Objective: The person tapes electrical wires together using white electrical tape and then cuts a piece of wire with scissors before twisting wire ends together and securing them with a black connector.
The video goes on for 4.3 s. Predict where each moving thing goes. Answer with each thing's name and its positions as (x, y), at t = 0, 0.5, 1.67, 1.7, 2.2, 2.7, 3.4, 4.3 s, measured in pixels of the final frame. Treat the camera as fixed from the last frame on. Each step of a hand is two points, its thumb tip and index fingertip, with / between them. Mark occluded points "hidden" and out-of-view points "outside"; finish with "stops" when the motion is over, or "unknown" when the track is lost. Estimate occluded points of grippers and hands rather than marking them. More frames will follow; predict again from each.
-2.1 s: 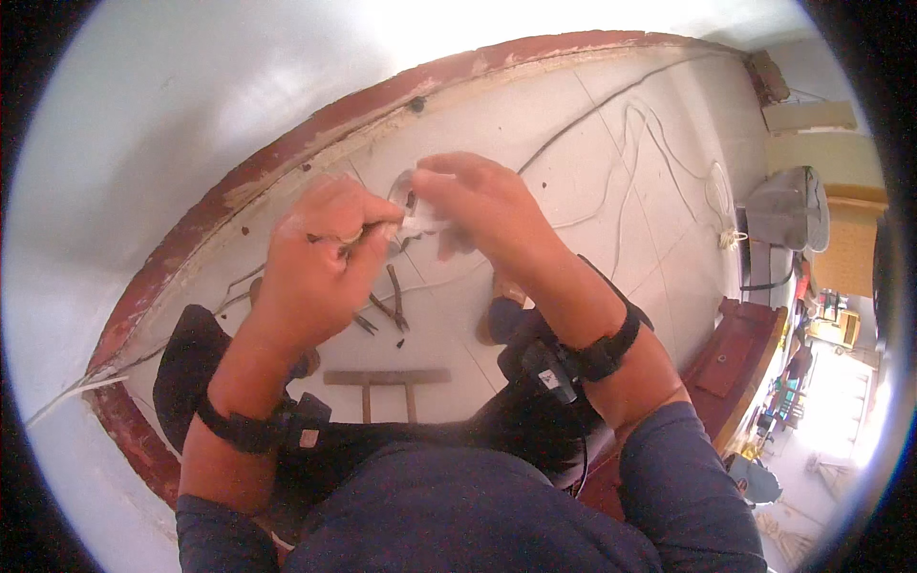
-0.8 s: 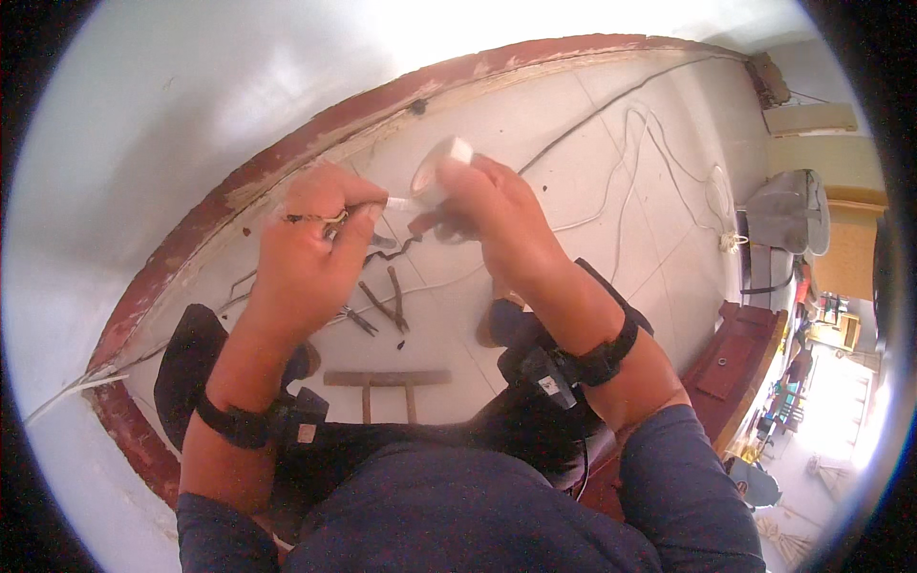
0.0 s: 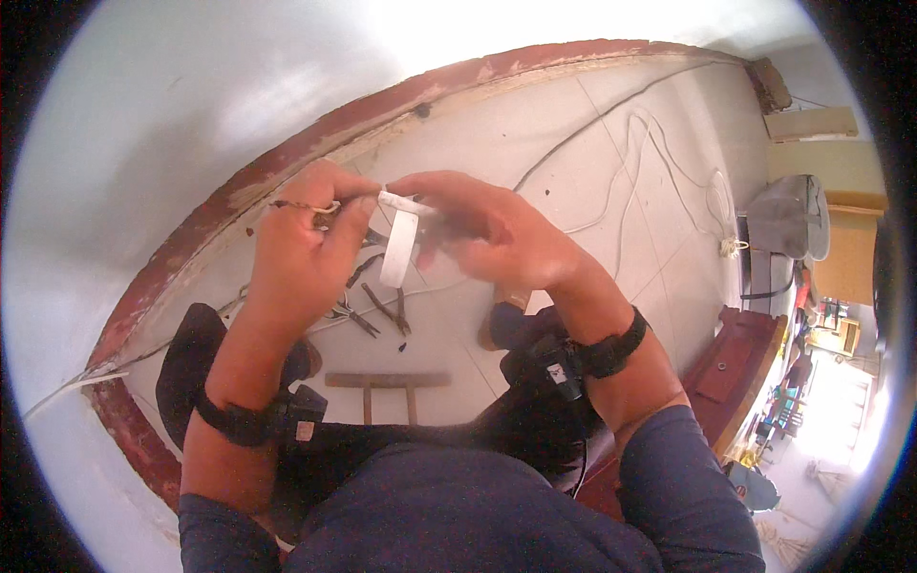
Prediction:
white electrical tape roll: (400, 249) (401, 240) (432, 206) (433, 203) (406, 209) (414, 244) (412, 248) (434, 201)
spliced electrical wires: (400, 202) (392, 195) (424, 229) (423, 224) (409, 210) (410, 206) (390, 205) (423, 232)
left hand: (362, 200)/(367, 189) (367, 198)/(370, 191) (389, 227)/(393, 219) (387, 226)/(392, 218) (374, 210)/(376, 202) (375, 206)/(384, 196) (372, 201)/(392, 195) (399, 234)/(405, 225)
right hand: (438, 241)/(398, 190) (406, 281)/(397, 179) (441, 159)/(437, 176) (443, 156)/(440, 166) (416, 247)/(415, 154) (427, 288)/(411, 195) (428, 275)/(403, 190) (453, 161)/(440, 175)

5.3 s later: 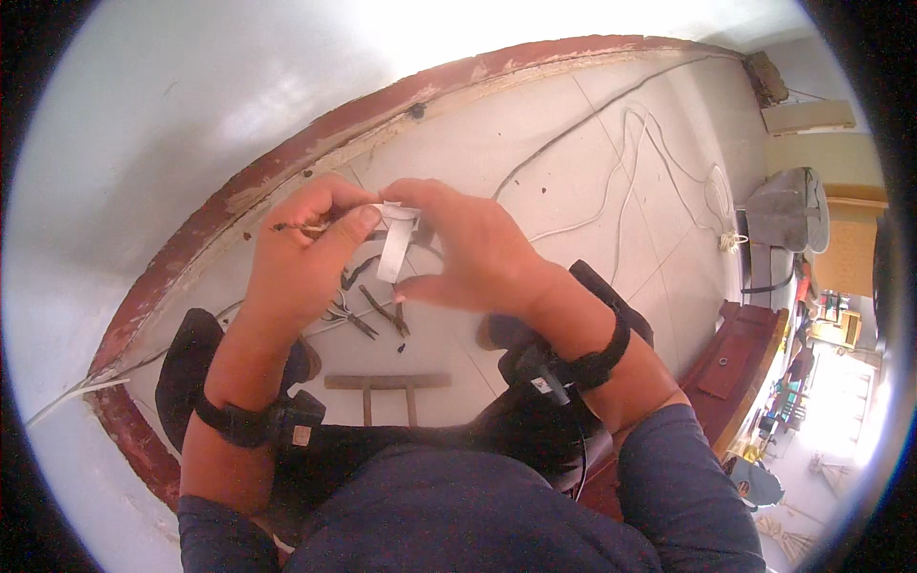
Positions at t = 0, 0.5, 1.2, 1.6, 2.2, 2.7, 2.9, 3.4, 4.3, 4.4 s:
white electrical tape roll: (396, 249) (405, 235) (432, 171) (409, 252) (408, 247) (443, 183) (427, 194) (421, 273) hidden hidden
spliced electrical wires: (396, 211) (370, 194) (395, 214) (398, 218) (388, 201) (396, 211) (410, 234) (401, 229) stops
left hand: (365, 212)/(373, 210) (354, 195)/(355, 197) (364, 215)/(370, 209) (372, 219)/(371, 216) (359, 200)/(361, 199) (368, 214)/(370, 208) (378, 235)/(384, 230) (381, 230)/(384, 224) stops
right hand: (404, 289)/(389, 194) (413, 274)/(395, 184) (458, 150)/(423, 185) (416, 197)/(414, 200) (418, 288)/(397, 169) (434, 204)/(427, 186) (435, 166)/(427, 190) (413, 241)/(418, 222) (434, 228)/(416, 210) (433, 230)/(418, 213)

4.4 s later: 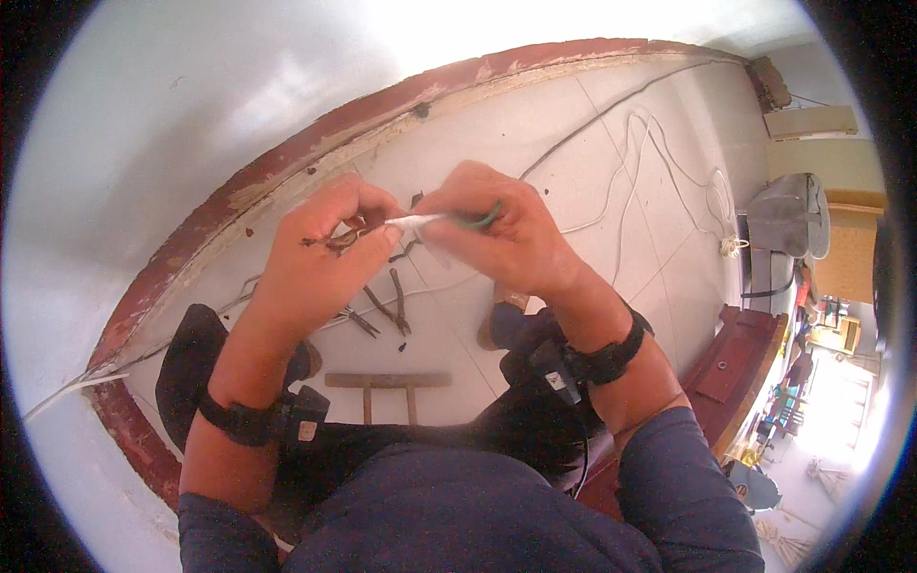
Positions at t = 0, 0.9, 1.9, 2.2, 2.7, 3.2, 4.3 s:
white electrical tape roll: hidden (436, 224) (432, 234) (436, 241) (408, 214) (421, 178) (414, 211)
spliced electrical wires: (411, 222) (419, 181) (411, 194) (411, 195) (390, 194) (393, 205) (434, 205)
left hand: (388, 229)/(391, 217) (333, 206)/(314, 165) (452, 252)/(424, 209) (451, 263)/(418, 217) (392, 207)/(421, 223) (408, 228)/(412, 223) (438, 237)/(406, 173)
right hand: (438, 229)/(423, 211) (445, 183)/(430, 192) (440, 188)/(418, 198) (440, 184)/(413, 196) (437, 192)/(416, 201) (429, 213)/(424, 205) (452, 183)/(445, 213)

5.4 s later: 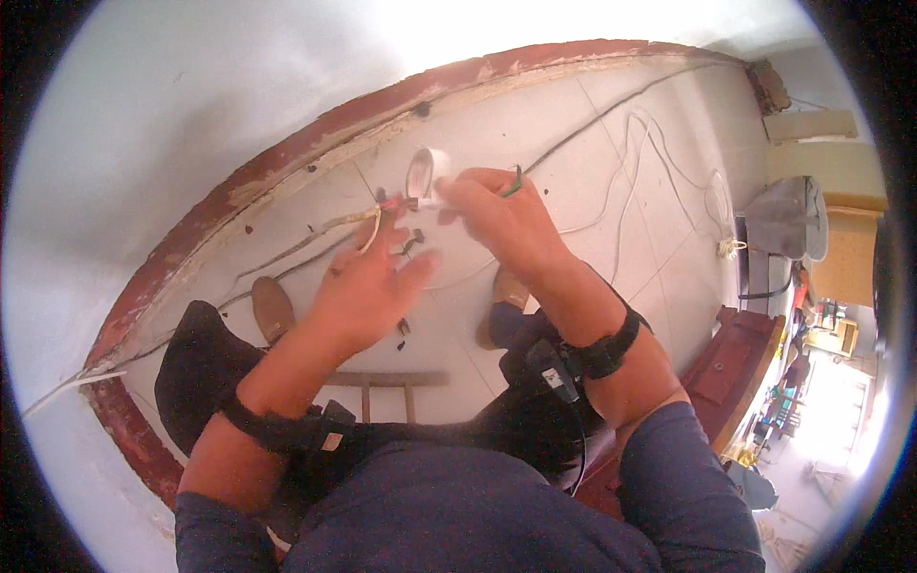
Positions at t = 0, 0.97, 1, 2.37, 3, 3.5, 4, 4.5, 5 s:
white electrical tape roll: (427, 175) (411, 193) (412, 188) (407, 225) (410, 222) (410, 249) (146, 206) hidden hidden
spliced electrical wires: (427, 203) (438, 196) (440, 194) (416, 200) (406, 198) (419, 196) (416, 186) (413, 186) (409, 190)
left hand: (429, 258)/(395, 210) (366, 205)/(411, 201) (362, 207)/(407, 199) (417, 232)/(422, 204) (406, 228)/(420, 233) (407, 262)/(417, 255) (119, 173)/(152, 138) (160, 321)/(156, 313) (231, 411)/(221, 406)
right hand: (443, 183)/(446, 213) (438, 211)/(431, 186) (437, 213)/(431, 185) (421, 191)/(447, 236) (418, 199)/(422, 211) (422, 196)/(439, 209) (400, 194)/(405, 185) (411, 186)/(406, 181) (415, 198)/(402, 181)

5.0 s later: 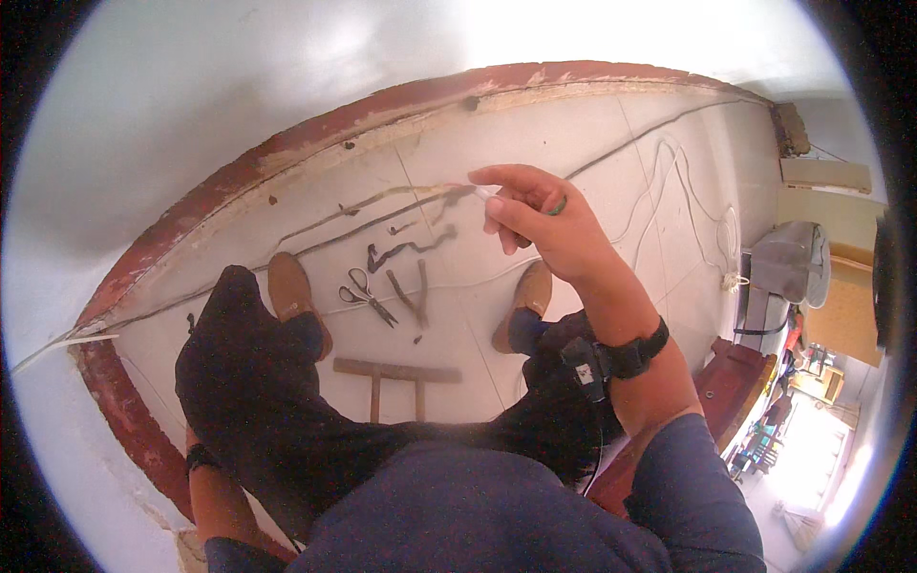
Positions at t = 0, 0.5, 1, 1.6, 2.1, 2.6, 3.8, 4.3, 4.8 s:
spliced electrical wires: (484, 191) (496, 199) (537, 219) (541, 204) (531, 195) (537, 190) (546, 171) (538, 177) (500, 183)
left hand: (228, 388)/(217, 381) (217, 375)/(205, 365) (212, 221)/(219, 147) (504, 237)/(502, 195) (487, 183)/(483, 188) (464, 156)/(466, 182) (411, 153)/(422, 122) (444, 188)/(469, 174) (463, 161)/(468, 150)
right hand: (492, 201)/(475, 180) (511, 203)/(489, 189) (557, 219)/(522, 211) (564, 205)/(534, 195) (551, 196)/(519, 185) (561, 206)/(538, 177) (575, 173)/(546, 156) (569, 175)/(536, 160) (524, 191)/(498, 172)

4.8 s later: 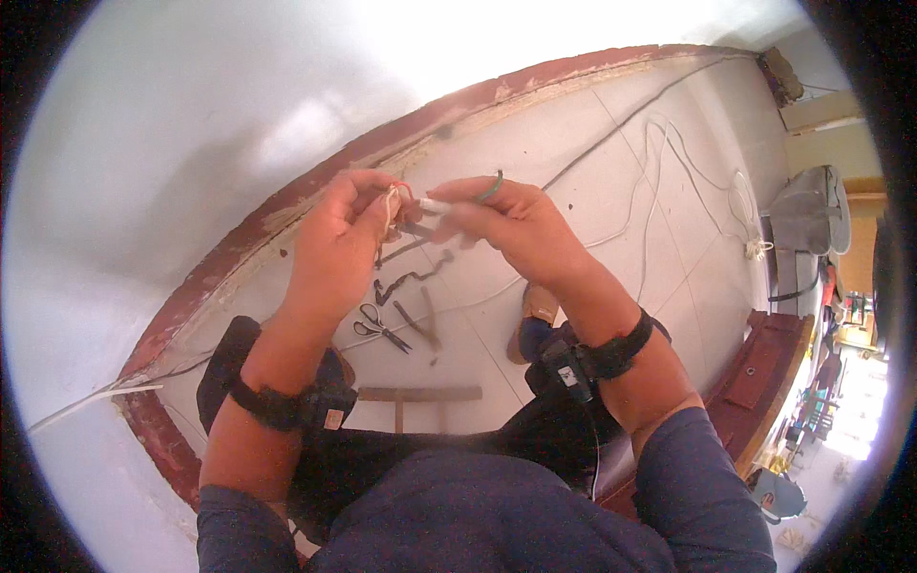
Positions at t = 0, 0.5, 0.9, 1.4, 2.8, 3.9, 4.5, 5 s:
spliced electrical wires: (433, 206) (459, 178) (458, 171) (442, 176) (467, 214) (445, 199) (458, 201) (467, 222)
left hand: (392, 196)/(399, 185) (354, 204)/(360, 186) (444, 275)/(437, 245) (412, 197)/(414, 181) (407, 293)/(398, 295) (368, 335)/(367, 335) (358, 331)/(356, 331) (343, 354)/(338, 341)
right hand: (455, 208)/(432, 196) (488, 168)/(463, 167) (482, 164)/(466, 157) (469, 174)/(453, 169) (488, 151)/(460, 156) (489, 165)/(465, 187) (493, 185)/(475, 187) (500, 190)/(475, 188)

